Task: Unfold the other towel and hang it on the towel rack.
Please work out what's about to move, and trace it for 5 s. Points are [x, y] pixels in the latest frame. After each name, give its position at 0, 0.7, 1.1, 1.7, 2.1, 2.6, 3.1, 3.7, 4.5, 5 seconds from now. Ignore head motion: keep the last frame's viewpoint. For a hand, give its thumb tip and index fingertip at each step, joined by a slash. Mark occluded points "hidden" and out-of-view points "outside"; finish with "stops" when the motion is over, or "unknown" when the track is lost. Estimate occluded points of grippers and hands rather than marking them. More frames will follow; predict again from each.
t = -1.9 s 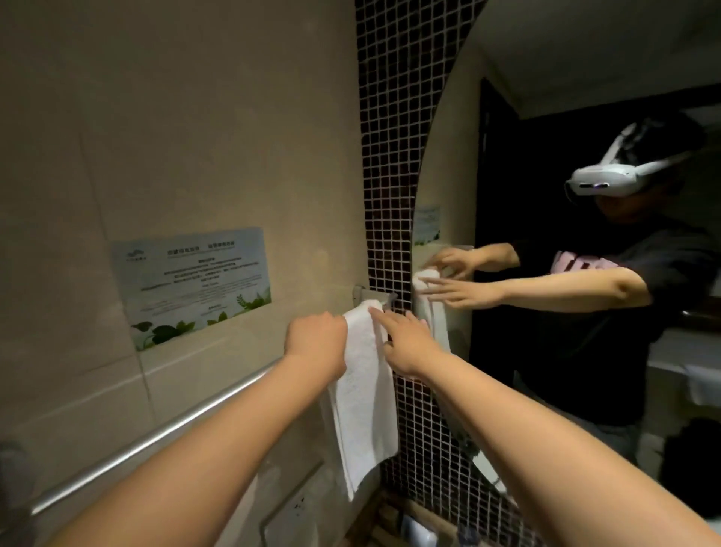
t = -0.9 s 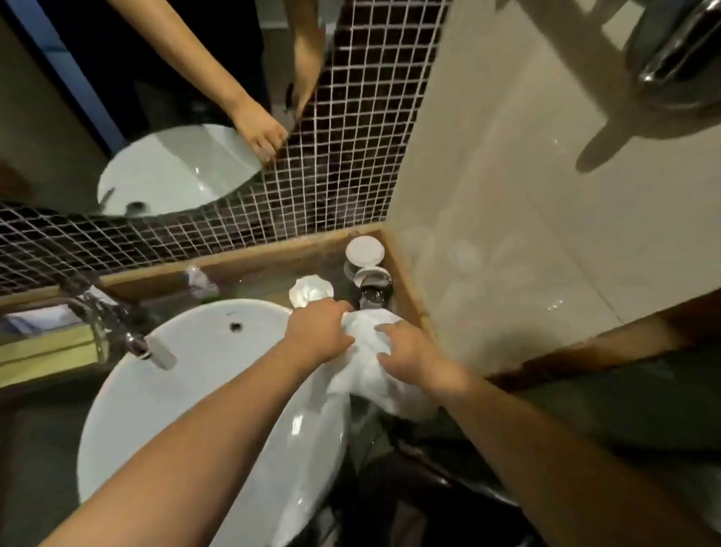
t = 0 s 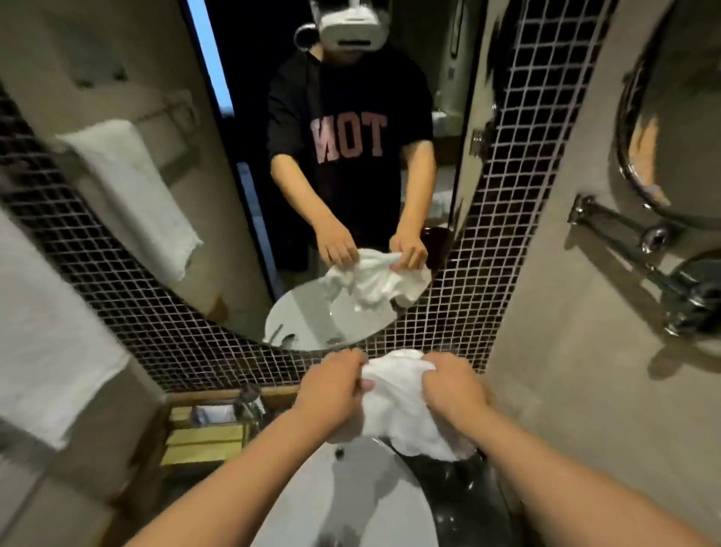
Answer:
white hand towel: [400, 404] [146, 203] outside [169, 213] [164, 208] [211, 206] [217, 237] [207, 181] [200, 181] [194, 173]
left hand: [374, 378]/[367, 366] outside/[13, 75] outside/[16, 61] [133, 215]/[152, 200] [103, 40]/[130, 9] outside [100, 172]/[105, 188] outside outside outside
right hand: [429, 380]/[416, 381] [201, 139]/[179, 143] outside outside outside outside outside outside [245, 32]/outside outside

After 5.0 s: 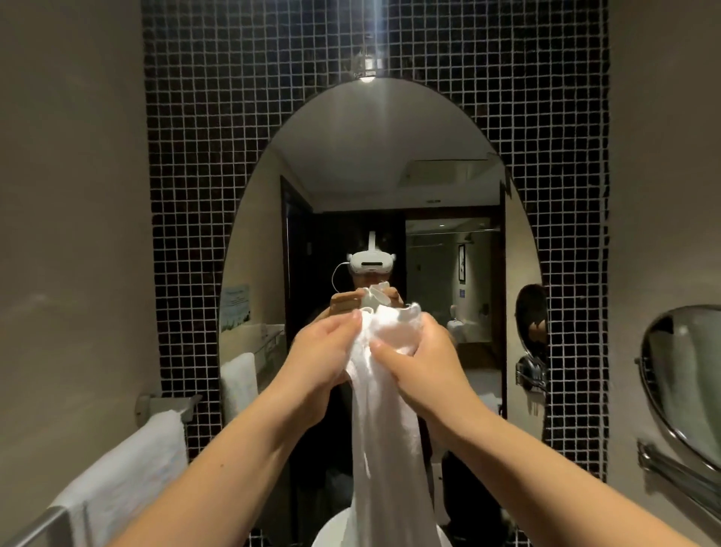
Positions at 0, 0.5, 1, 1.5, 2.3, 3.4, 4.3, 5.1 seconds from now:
white hand towel: [389, 440] [393, 476] [394, 516] [409, 523] [359, 507] outside outside outside
left hand: [364, 319]/[382, 326] [380, 351]/[387, 332] [393, 372]/[391, 352] [393, 376]/[394, 353] [348, 353]/[359, 339] outside outside outside
right hand: [375, 338]/[385, 322] [386, 349]/[378, 333] [382, 379]/[402, 323] [387, 389]/[406, 329] [357, 410]/[361, 342] outside outside outside

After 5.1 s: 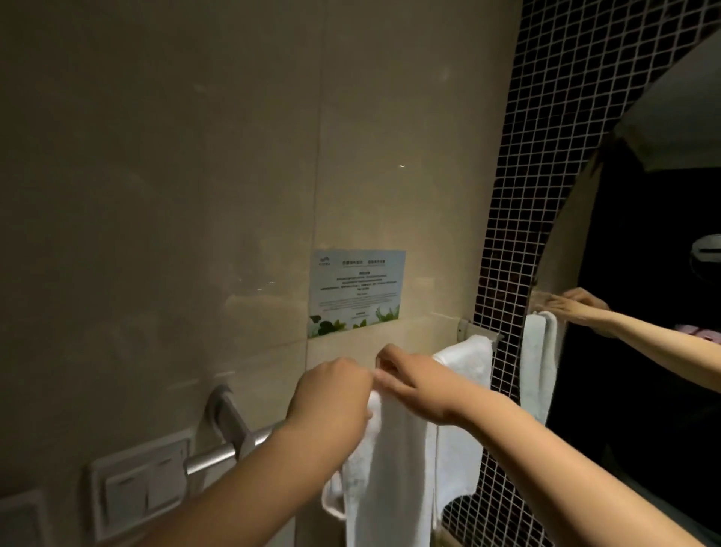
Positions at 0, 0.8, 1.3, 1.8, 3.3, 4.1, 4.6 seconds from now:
white hand towel: [389, 468] [379, 487] [364, 490] [373, 500] [385, 460] [353, 455] [392, 499]
left hand: [360, 399]/[358, 396] [369, 399]/[348, 393] [331, 364]/[342, 359] [370, 385]/[337, 393] [370, 416]/[356, 409] [425, 408]/[420, 353] [418, 403]/[416, 356]
right hand: [367, 377]/[377, 370] [377, 364]/[370, 374] [402, 364]/[385, 368] [387, 356]/[382, 350] [445, 380]/[445, 349] [420, 388]/[417, 355] [413, 391]/[413, 361]

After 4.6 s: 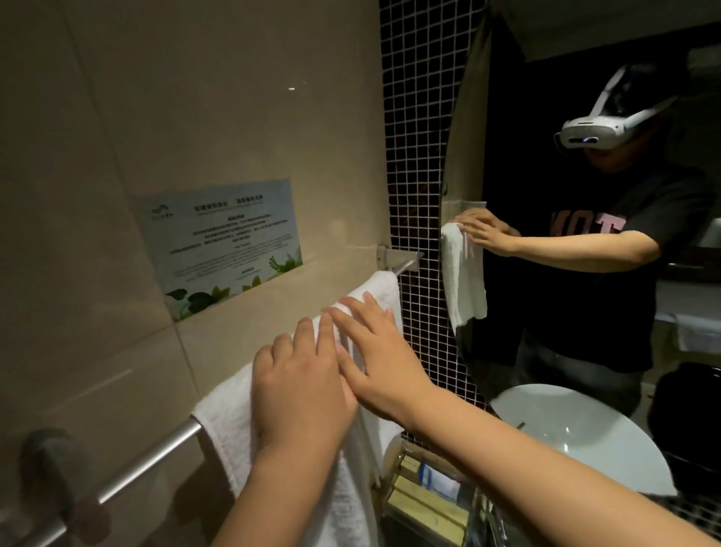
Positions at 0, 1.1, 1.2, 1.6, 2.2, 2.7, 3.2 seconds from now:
white hand towel: [327, 474] [329, 345] [331, 345] [332, 357] [327, 408] [310, 431] [268, 401]
left hand: [339, 356]/[327, 303] [346, 364]/[318, 361] [348, 366]/[318, 363] [345, 381]/[308, 344] [316, 378]/[287, 353] [292, 386]/[279, 358] [421, 344]/[407, 311]
right hand: [333, 342]/[328, 308] [342, 320]/[334, 297] [344, 320]/[336, 297] [341, 317]/[334, 292] [319, 342]/[324, 310] [321, 340]/[326, 310] [423, 338]/[414, 302]

